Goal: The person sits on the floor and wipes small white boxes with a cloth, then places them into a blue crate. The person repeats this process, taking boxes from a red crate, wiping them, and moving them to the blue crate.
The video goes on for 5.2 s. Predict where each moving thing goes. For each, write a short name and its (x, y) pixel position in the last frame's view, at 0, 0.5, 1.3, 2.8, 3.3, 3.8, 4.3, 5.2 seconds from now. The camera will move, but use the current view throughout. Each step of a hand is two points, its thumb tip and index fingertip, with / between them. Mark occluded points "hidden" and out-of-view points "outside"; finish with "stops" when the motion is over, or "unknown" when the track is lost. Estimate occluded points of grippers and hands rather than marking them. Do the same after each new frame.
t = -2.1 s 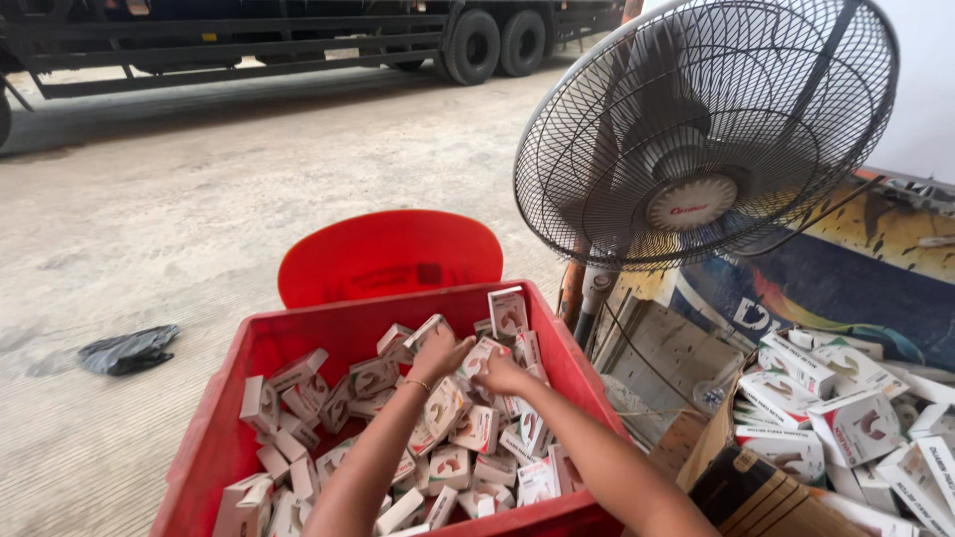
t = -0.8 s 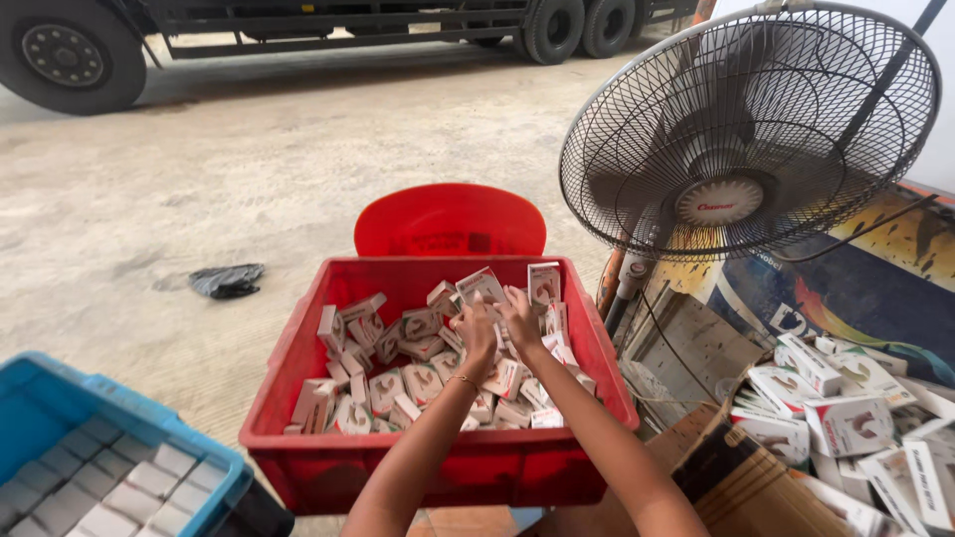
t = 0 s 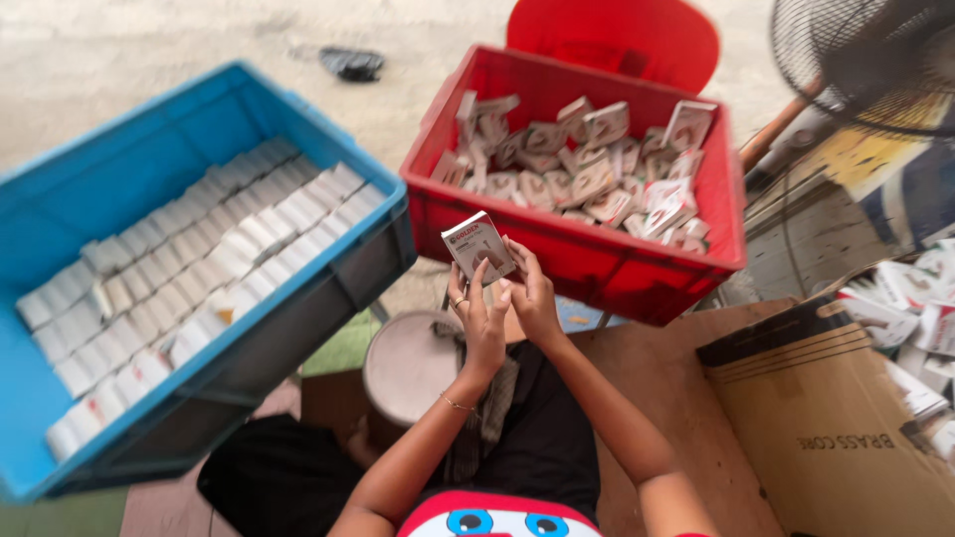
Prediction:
small white printed box: (479, 248) (415, 347) stops
dark checkered cloth: (495, 400) (495, 400) (471, 406) (483, 380) stops
left hand: (508, 293)/(487, 260) (443, 378)/(413, 353) (422, 381)/(400, 325) (412, 375)/(389, 322) (407, 373)/(387, 320) (412, 379)/(385, 322) (412, 380)/(390, 323) (418, 387)/(396, 327)
right hand: (502, 281)/(509, 241) (441, 365)/(440, 336) (405, 395)/(398, 360) (384, 398)/(384, 369) (381, 368)/(387, 333) (394, 374)/(391, 348) (397, 378)/(395, 353) (403, 407)/(395, 369)

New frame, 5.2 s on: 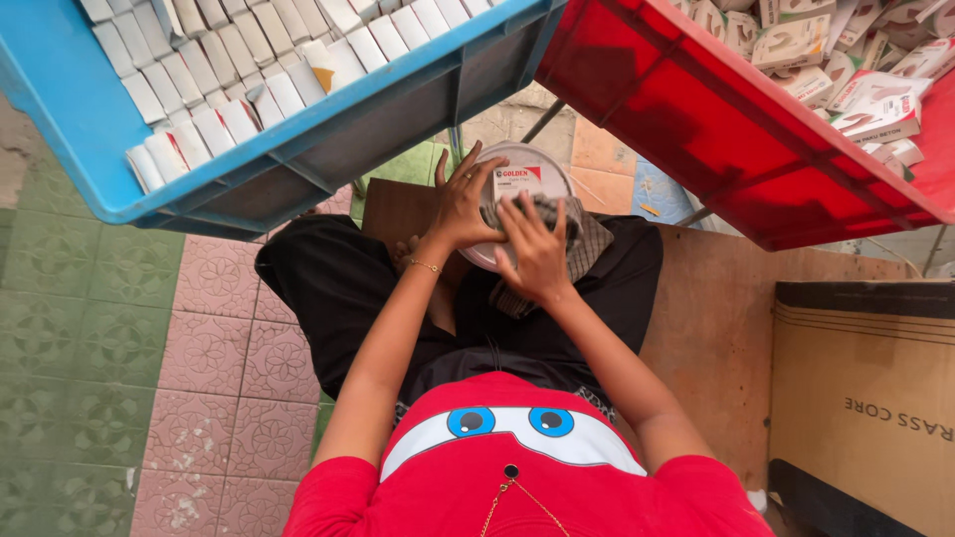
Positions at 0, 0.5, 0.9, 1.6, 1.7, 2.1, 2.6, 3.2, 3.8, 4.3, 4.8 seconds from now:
right hand: (493, 250)/(494, 208) (521, 242)/(509, 213) (511, 231)/(511, 202) (524, 217)/(528, 184) (497, 241)/(499, 208) (504, 254)/(501, 230) (496, 227)/(502, 194) (521, 219)/(522, 187) (515, 227)/(507, 203) (503, 221)/(507, 187) (492, 244)/(488, 204)

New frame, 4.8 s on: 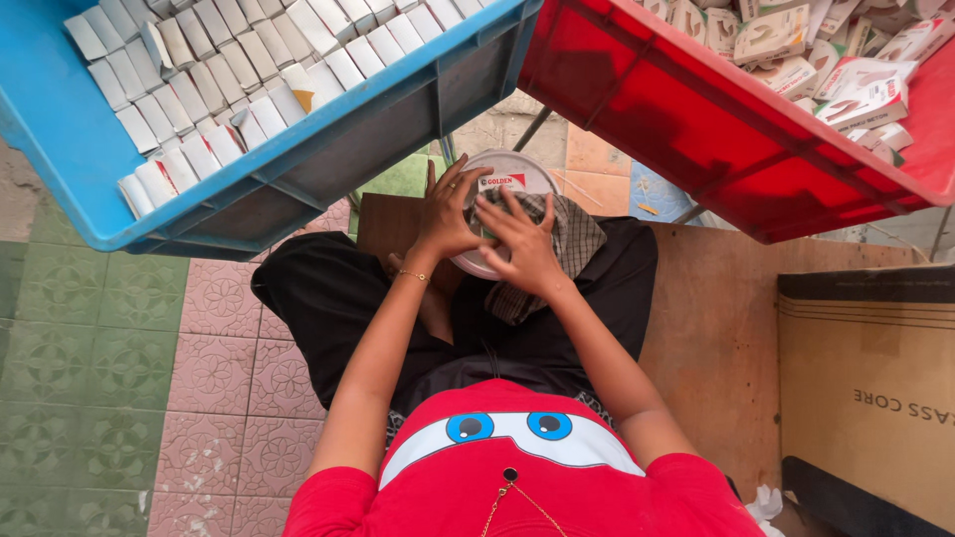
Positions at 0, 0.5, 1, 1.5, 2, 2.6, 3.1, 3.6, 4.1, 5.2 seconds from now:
left hand: (497, 241)/(492, 169) (494, 238)/(490, 170) (496, 245)/(490, 170) (493, 244)/(492, 171) (499, 247)/(490, 172) (498, 240)/(489, 170) (500, 245)/(490, 172) (494, 243)/(489, 174) (494, 248)/(493, 165) (512, 259)/(509, 176)
right hand: (479, 251)/(473, 212) (485, 228)/(482, 197) (493, 243)/(479, 226) (488, 232)/(487, 198) (518, 238)/(506, 220) (487, 223)/(483, 192) (494, 237)/(490, 208) (472, 246)/(470, 217) (523, 250)/(518, 243) (505, 278)/(480, 239)

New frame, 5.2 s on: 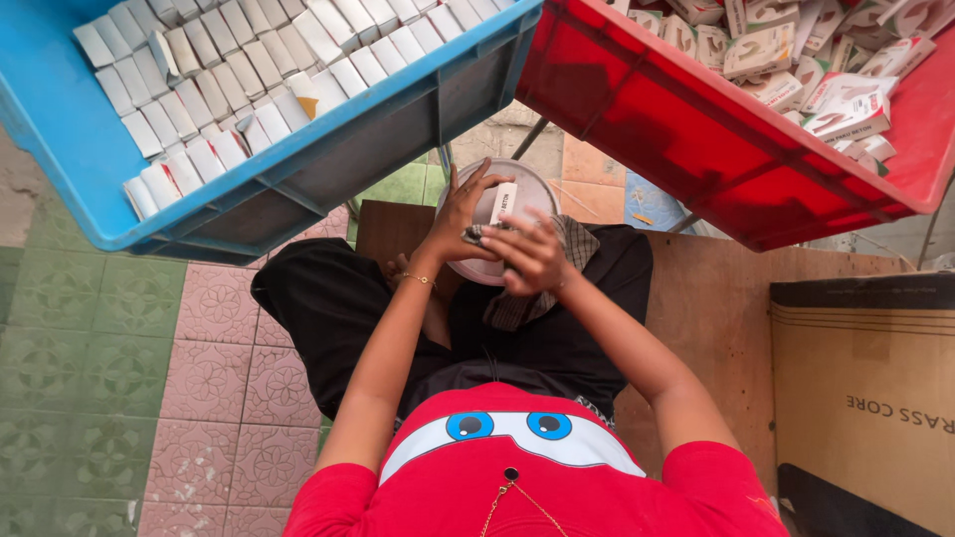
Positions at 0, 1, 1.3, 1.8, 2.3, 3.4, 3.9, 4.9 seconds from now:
left hand: (510, 262)/(508, 182) (512, 262)/(511, 181) (507, 269)/(507, 181) (504, 259)/(506, 180) (513, 261)/(511, 180) (489, 257)/(498, 180) (485, 262)/(483, 190) (485, 269)/(483, 194)
right hand: (504, 280)/(480, 241) (508, 255)/(487, 216) (507, 268)/(480, 237) (503, 258)/(481, 227) (518, 232)/(498, 205) (497, 289)/(480, 248) (484, 272)/(472, 242) (487, 266)/(478, 233)

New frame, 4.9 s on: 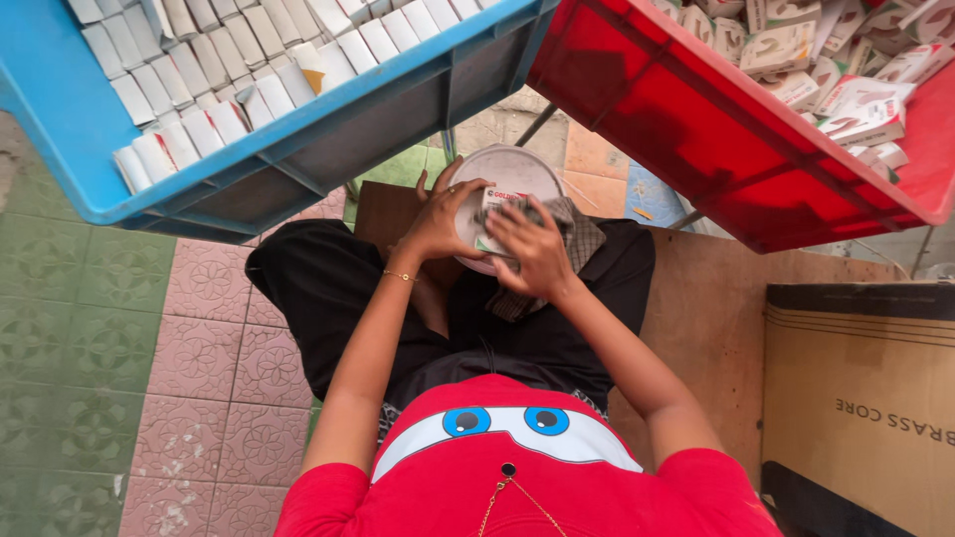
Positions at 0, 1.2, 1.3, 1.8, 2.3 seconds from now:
left hand: (488, 262)/(490, 185) (510, 253)/(507, 179) (512, 251)/(508, 179) (498, 244)/(508, 178) (505, 250)/(507, 181)
right hand: (491, 260)/(483, 225) (523, 234)/(516, 201) (523, 232)/(519, 199) (493, 269)/(481, 243) (513, 246)/(504, 216)

